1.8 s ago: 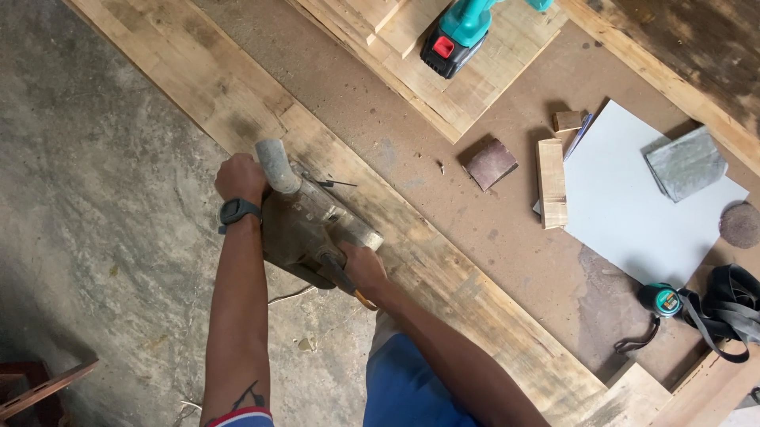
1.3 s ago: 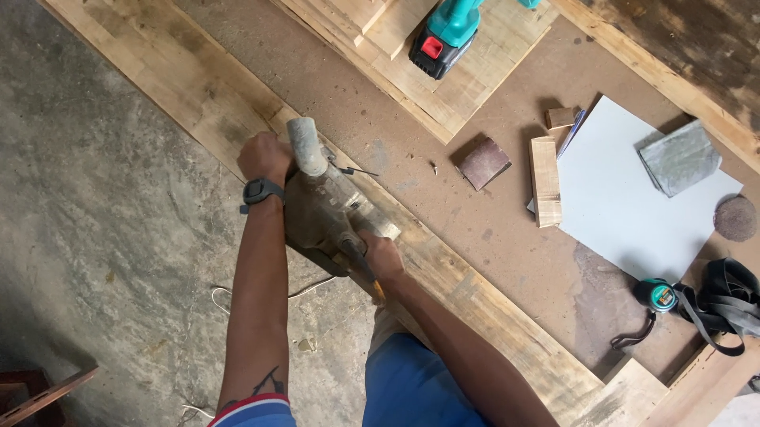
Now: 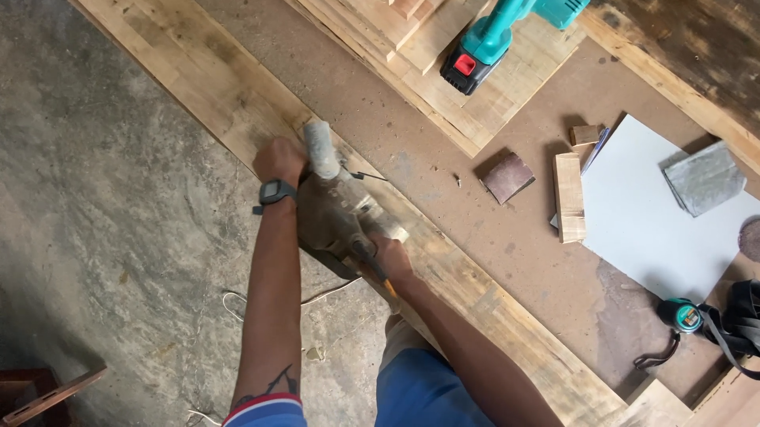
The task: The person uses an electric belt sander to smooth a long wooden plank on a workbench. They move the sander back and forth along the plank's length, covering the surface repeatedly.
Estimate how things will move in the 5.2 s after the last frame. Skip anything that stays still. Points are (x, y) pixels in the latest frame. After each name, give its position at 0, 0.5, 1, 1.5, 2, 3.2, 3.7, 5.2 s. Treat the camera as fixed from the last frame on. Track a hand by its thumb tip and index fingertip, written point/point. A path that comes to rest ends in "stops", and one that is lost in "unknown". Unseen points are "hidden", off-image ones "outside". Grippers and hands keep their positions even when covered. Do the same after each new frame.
electric belt sander: (336, 216) (300, 216) (298, 176) (331, 145) (328, 148) (275, 200) (304, 176) (440, 244)
left hand: (295, 148)/(294, 156) (239, 156)/(246, 168) (239, 117)/(244, 131) (301, 82)/(282, 93) (293, 92)/(281, 103) (215, 144)/(222, 155) (250, 119)/(254, 130) (397, 182)/(397, 195)
right hand: (370, 249)/(364, 244) (331, 244)/(325, 241) (331, 206)/(324, 205) (355, 194)/(356, 179) (354, 193)/(357, 184) (301, 245)/(301, 226) (336, 209)/(331, 210) (471, 304)/(473, 285)

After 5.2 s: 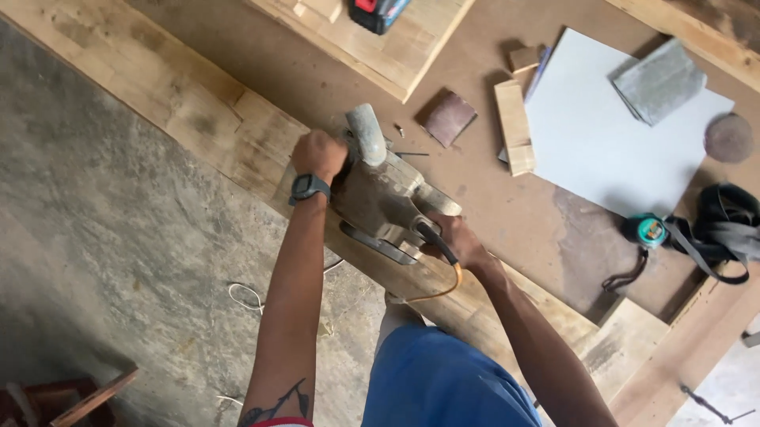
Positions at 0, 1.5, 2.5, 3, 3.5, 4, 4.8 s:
electric belt sander: (382, 196) (338, 161) (531, 297) (465, 244) (362, 170) (434, 223) (500, 291)
left hand: (332, 142)/(331, 154) (287, 117)/(279, 112) (486, 242)/(476, 239) (403, 307)/(378, 293) (407, 417)/(401, 418) (380, 326)/(375, 315) (467, 225)/(455, 220)
right hand: (420, 250)/(421, 232) (381, 208)/(381, 196) (573, 361)/(581, 347) (506, 295)/(511, 278) (402, 208)/(401, 196) (468, 273)/(469, 256) (525, 351)/(531, 339)

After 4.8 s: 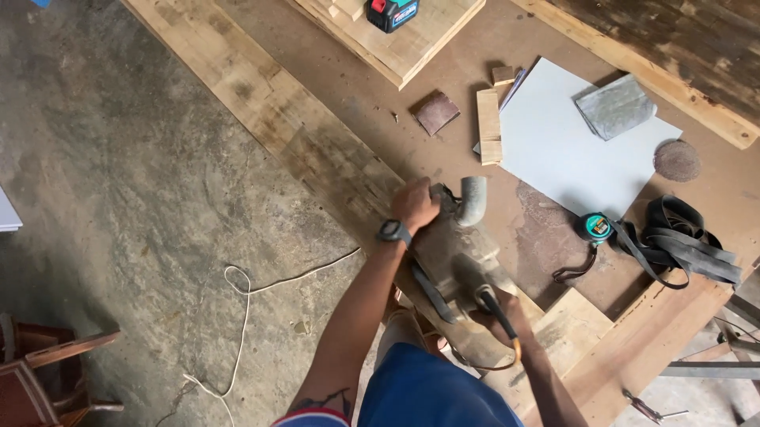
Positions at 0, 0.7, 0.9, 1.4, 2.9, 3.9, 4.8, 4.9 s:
electric belt sander: (456, 255) (362, 192) (342, 189) (308, 181) (402, 247) (497, 324) (468, 299) (455, 285)
left hand: (436, 193)/(428, 191) (352, 134)/(350, 137) (333, 128)/(330, 135) (289, 122)/(290, 130) (417, 173)/(411, 180) (536, 260)/(531, 258) (511, 241)/(505, 245) (494, 229)/(491, 233)
right hand: (470, 312)/(477, 301) (350, 246)/(368, 230) (329, 234)/(347, 220) (293, 226)/(312, 217) (376, 290)/(393, 289) (446, 357)/(459, 363) (407, 327)/(417, 332) (396, 318)/(408, 322)

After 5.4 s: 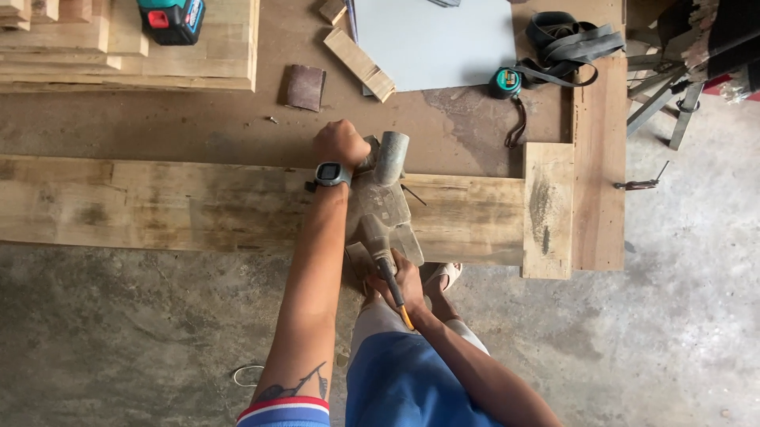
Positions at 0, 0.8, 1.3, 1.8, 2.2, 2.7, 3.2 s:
electric belt sander: (379, 213) (291, 219) (238, 228) (201, 236) (221, 247) (325, 231) (332, 229)
left hand: (353, 140)/(353, 147) (244, 156)/(248, 160) (185, 174)/(187, 181) (137, 198)/(140, 207) (138, 219)/(148, 225) (243, 206)/(257, 211) (266, 205)/(272, 216)
right hand: (372, 278)/(385, 270) (298, 281)/(310, 267) (253, 285)/(268, 265) (223, 282)/(223, 259) (254, 275)/(250, 264) (376, 262)/(365, 243) (386, 249)/(384, 238)

